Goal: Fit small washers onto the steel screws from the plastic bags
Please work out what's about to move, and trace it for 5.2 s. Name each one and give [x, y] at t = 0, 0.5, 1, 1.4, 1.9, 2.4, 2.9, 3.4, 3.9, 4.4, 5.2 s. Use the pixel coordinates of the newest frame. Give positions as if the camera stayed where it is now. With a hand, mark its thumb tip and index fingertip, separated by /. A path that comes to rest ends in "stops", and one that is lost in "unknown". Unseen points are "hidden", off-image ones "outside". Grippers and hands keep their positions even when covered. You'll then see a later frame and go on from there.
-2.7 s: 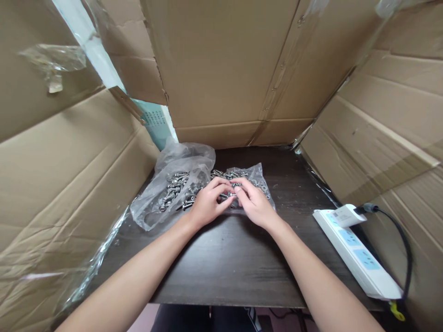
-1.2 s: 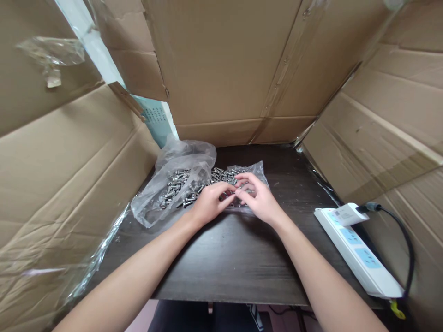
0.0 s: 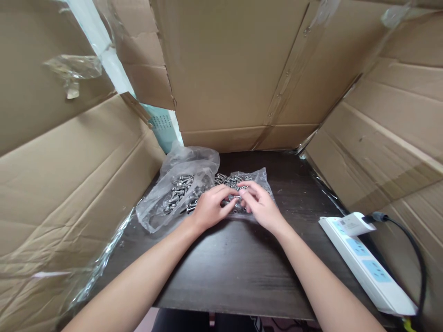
right hand: [240, 191]/[236, 188] [238, 201]/[234, 186] [238, 199]/[235, 185] [242, 192]/[238, 188] [240, 193]/[236, 188] [241, 196]/[235, 188] [242, 193]/[236, 187] [238, 198]/[234, 188] [239, 194]/[235, 187] [237, 197]/[237, 180] [242, 194]/[233, 189]

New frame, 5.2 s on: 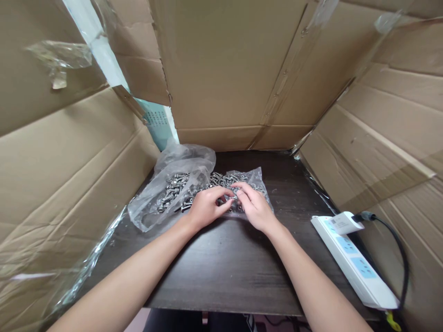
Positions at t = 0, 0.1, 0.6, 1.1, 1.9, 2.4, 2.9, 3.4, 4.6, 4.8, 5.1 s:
right hand: [238, 192]/[229, 188] [236, 196]/[231, 183] [233, 200]/[232, 183] [236, 192]/[231, 187] [235, 197]/[231, 184] [234, 196]/[231, 182] [232, 199]/[229, 187] [238, 191]/[231, 189] [233, 200]/[231, 187] [232, 201]/[230, 189] [233, 194]/[229, 191]

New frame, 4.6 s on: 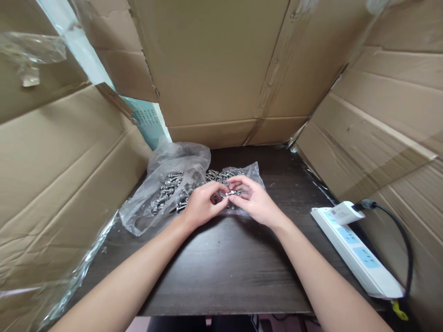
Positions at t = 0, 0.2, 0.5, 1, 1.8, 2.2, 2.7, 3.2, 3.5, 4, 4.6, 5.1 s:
right hand: [229, 197]/[226, 184] [228, 198]/[225, 186] [229, 191]/[224, 188] [228, 194]/[224, 185] [230, 192]/[225, 188] [230, 195]/[226, 184] [229, 193]/[226, 184] [231, 190]/[225, 181] [233, 189]/[228, 177] [232, 189]/[227, 185] [230, 192]/[227, 179] [230, 196]/[227, 180]

